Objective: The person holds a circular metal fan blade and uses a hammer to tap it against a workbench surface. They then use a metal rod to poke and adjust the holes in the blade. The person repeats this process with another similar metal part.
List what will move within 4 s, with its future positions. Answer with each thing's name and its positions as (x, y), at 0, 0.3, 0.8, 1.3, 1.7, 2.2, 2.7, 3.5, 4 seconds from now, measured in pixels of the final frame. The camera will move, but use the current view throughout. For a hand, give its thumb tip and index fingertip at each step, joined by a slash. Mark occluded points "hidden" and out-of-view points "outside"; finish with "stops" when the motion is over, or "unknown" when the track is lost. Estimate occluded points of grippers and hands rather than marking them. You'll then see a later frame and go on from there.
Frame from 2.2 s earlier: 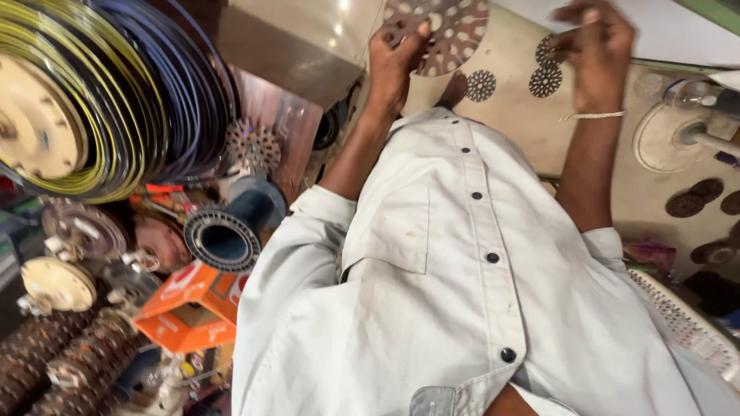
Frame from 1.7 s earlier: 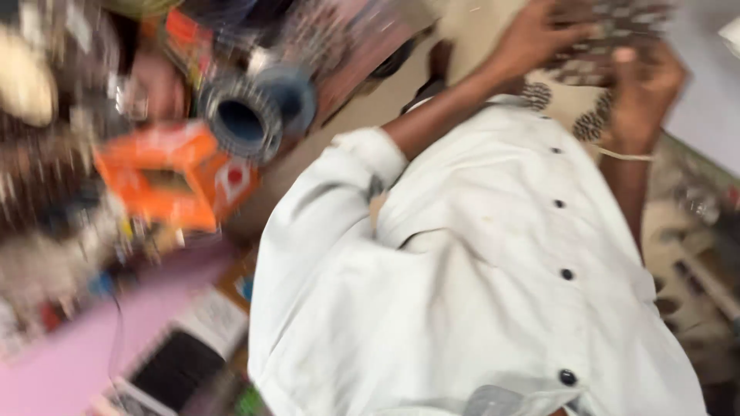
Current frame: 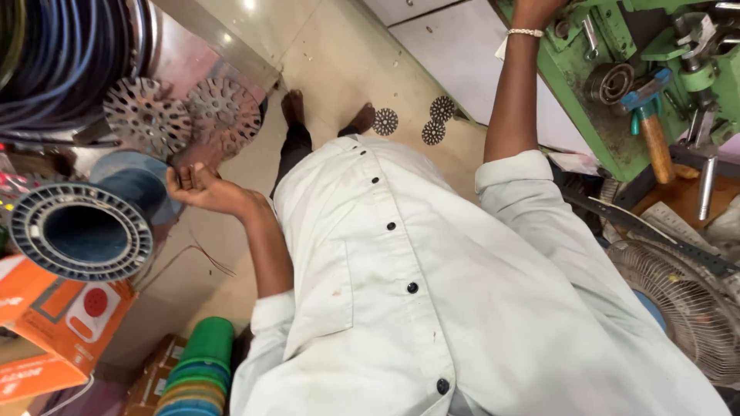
blue-headed hammer with wooden handle: (651, 127) (651, 127) (651, 127) (651, 127) hidden hidden hidden (505, 48) (500, 46)
thin metal pin: hidden hidden hidden hidden (563, 61) (536, 53) (514, 45) (466, 79) (463, 77)
left hand: (199, 161)/(174, 161) (287, 75)/(283, 67) (486, 7)/outside (531, 7)/outside (556, 65)/(561, 63) (522, 87)/(529, 84) (501, 56)/(501, 51) (449, 35)/(439, 37) (446, 39)/(449, 36)

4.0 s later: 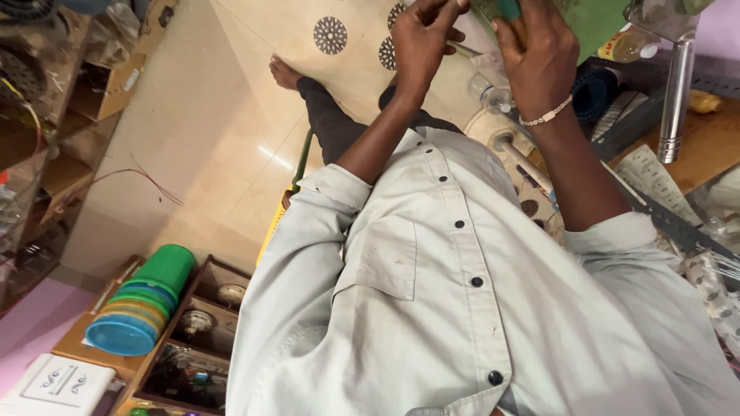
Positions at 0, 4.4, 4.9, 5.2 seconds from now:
blue-headed hammer with wooden handle: (515, 23) (570, 59) (589, 49) (577, 48)
right hand: (500, 26)/outside (540, 37)/(569, 12) (553, 27)/(571, 8) (544, 25)/(564, 5)

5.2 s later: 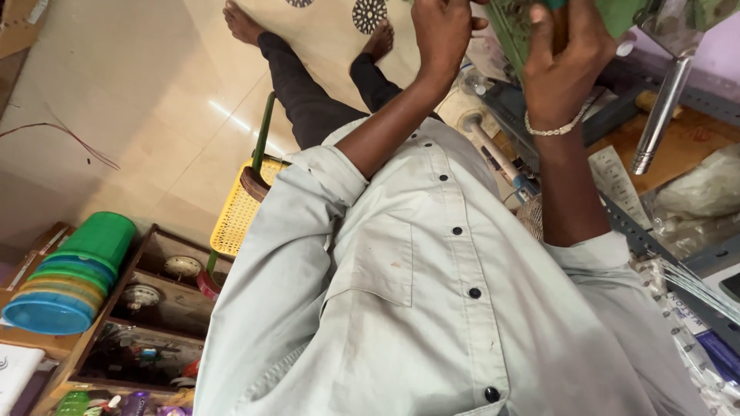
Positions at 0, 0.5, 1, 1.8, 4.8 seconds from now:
blue-headed hammer with wooden handle: (558, 23) (552, 26) (552, 29) (541, 33) (549, 94)
left hand: outside outside/(475, 8) outside/(473, 9) outside/(473, 1) outside
right hand: (537, 8)/outside (533, 11)/outside (541, 21)/outside (538, 22)/outside (574, 64)/(552, 66)

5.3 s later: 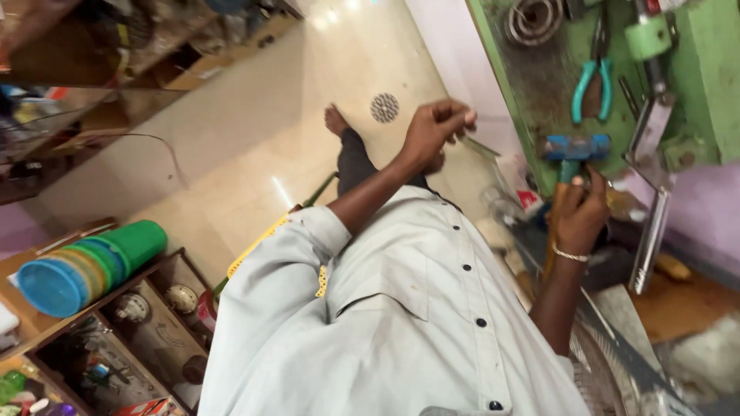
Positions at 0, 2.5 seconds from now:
blue-headed hammer with wooden handle: (563, 196) (579, 211)
right hand: (579, 178)/(588, 169) (466, 97)/(474, 94)

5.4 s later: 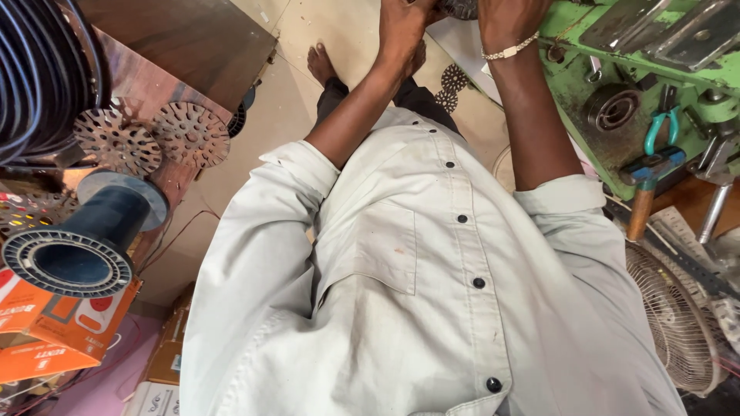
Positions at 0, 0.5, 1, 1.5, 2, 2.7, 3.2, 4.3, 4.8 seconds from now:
thick dark slotted metal disc: (460, 5) (455, 10) (454, 7) (422, 24) (396, 28) (375, 26) (400, 19) (328, 38) (318, 34)
left hand: outside/(437, 5) outside (407, 18)/outside (383, 29)/outside (353, 25)/outside (344, 26)/outside (372, 48)/outside (319, 56)/(326, 25) (308, 55)/(313, 23)

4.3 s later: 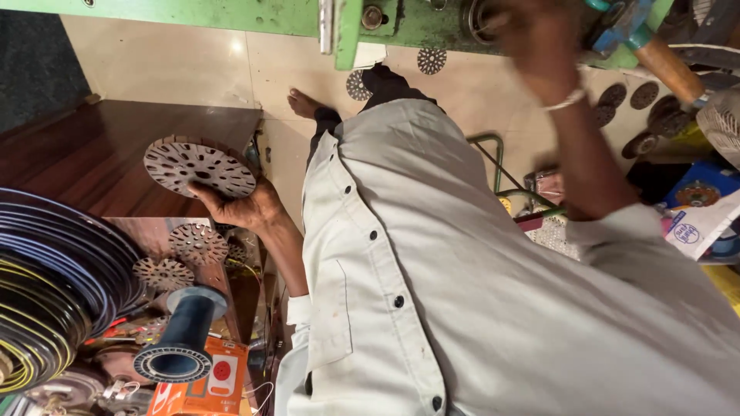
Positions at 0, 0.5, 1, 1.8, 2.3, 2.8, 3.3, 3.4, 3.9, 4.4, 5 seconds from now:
thick dark slotted metal disc: (200, 169) (194, 171) (208, 177) (201, 179) (186, 203) (177, 213) (180, 216) (180, 212) (185, 223) (180, 223) (189, 211)
shiny steel rod: hidden hidden hidden hidden (196, 228) (163, 268) (163, 254) (171, 237) (170, 246) (160, 247) (173, 230)
left hand: (197, 190)/(198, 158) (191, 195)/(191, 163) (200, 207)/(195, 194) (196, 206)/(189, 182) (200, 228)/(189, 205) (204, 225)/(172, 224) (203, 219)/(166, 227) (202, 217)/(165, 225) (209, 220)/(169, 234) (196, 224)/(153, 232) (214, 215)/(177, 226)

